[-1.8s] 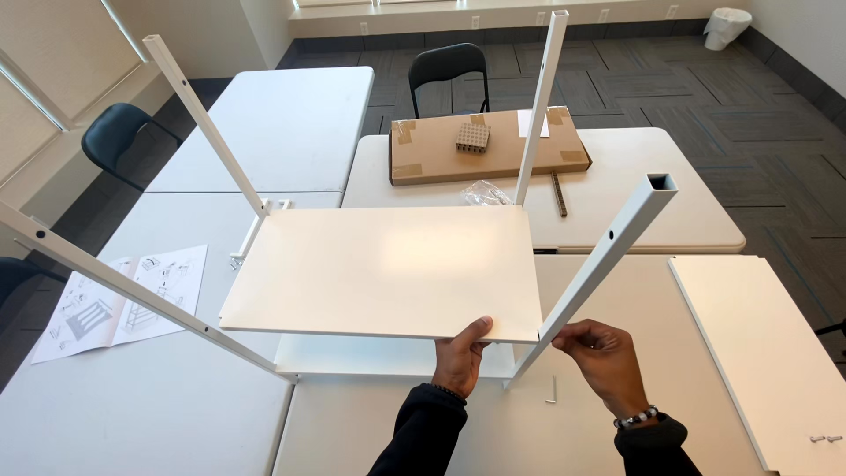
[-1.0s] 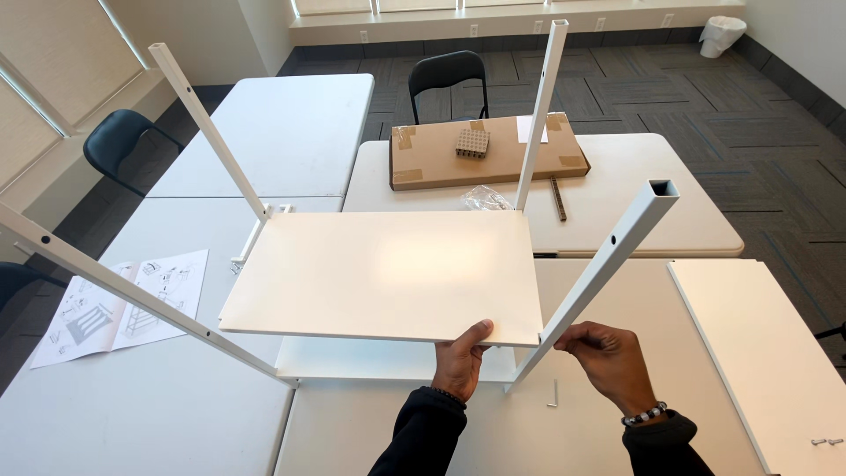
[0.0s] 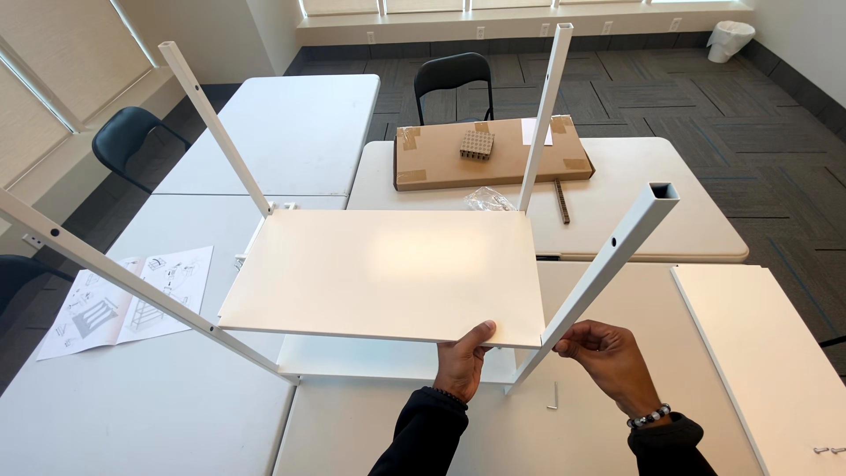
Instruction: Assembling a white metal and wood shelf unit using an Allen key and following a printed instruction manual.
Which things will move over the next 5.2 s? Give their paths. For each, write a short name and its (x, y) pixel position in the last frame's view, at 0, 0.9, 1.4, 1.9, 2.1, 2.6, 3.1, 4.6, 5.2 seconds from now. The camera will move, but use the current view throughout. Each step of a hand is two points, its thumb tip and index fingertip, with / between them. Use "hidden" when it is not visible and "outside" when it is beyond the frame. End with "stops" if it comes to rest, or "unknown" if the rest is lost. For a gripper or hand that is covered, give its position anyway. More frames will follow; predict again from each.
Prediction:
right hand: (558, 344)/(556, 340) (557, 346)/(554, 342) (555, 348)/(559, 345) (562, 338)/(550, 352) (559, 329)/(562, 368) (560, 335)/(555, 361) (559, 331)/(559, 368) (562, 343)/(557, 352) (558, 349)/(552, 345)

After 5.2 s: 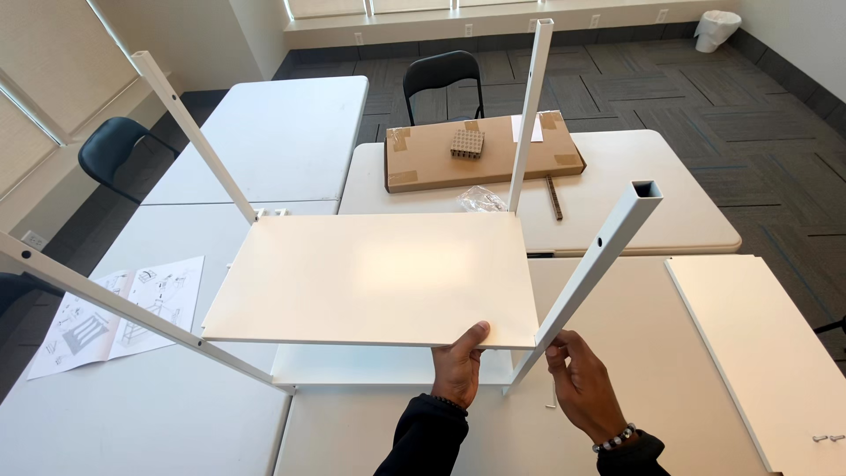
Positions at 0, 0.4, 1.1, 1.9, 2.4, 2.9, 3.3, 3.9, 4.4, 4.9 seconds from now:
left hand: (486, 326)/(463, 305) (485, 325)/(462, 305) (485, 325)/(463, 306) (484, 325)/(466, 311) (484, 325)/(462, 305) (485, 325)/(466, 308) (485, 325)/(468, 304) (474, 318)/(467, 308) stops
right hand: (553, 349)/(547, 345) (554, 331)/(558, 363) (558, 338)/(555, 359) (557, 341)/(549, 351) (552, 330)/(543, 356) (552, 337)/(537, 346) (547, 356)/(554, 395) (485, 390)/(495, 422) (472, 424)/(478, 457) (488, 470)/outside

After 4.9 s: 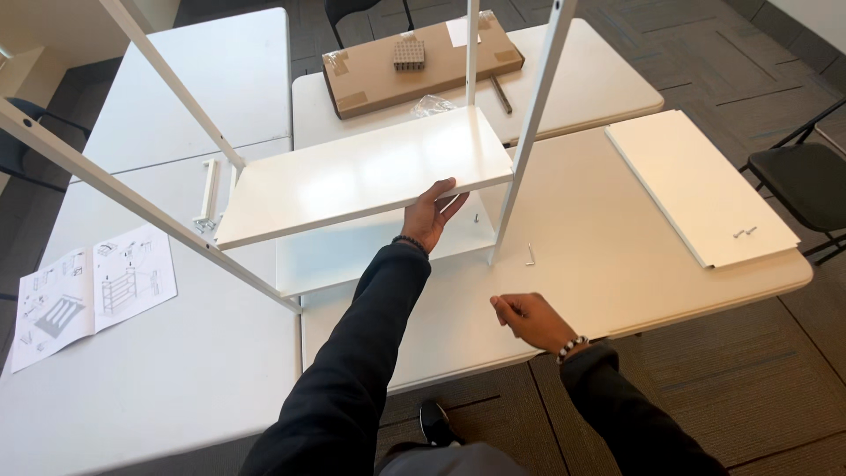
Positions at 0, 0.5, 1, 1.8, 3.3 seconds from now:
white metal shelf unit: (362, 176) (366, 181) (366, 181) (366, 181) (380, 171)
small silver screw: (476, 218) (476, 218) (476, 218) (474, 247) (563, 110)
left hand: (454, 188)/(444, 176) (451, 274)/(455, 263) (443, 277)/(451, 268) (463, 247)/(478, 249) (518, 115)/(507, 121)
right hand: (498, 301)/(506, 328) (487, 302)/(483, 303) (462, 264)/(468, 240) (478, 267)/(473, 244) (562, 121)/(563, 114)

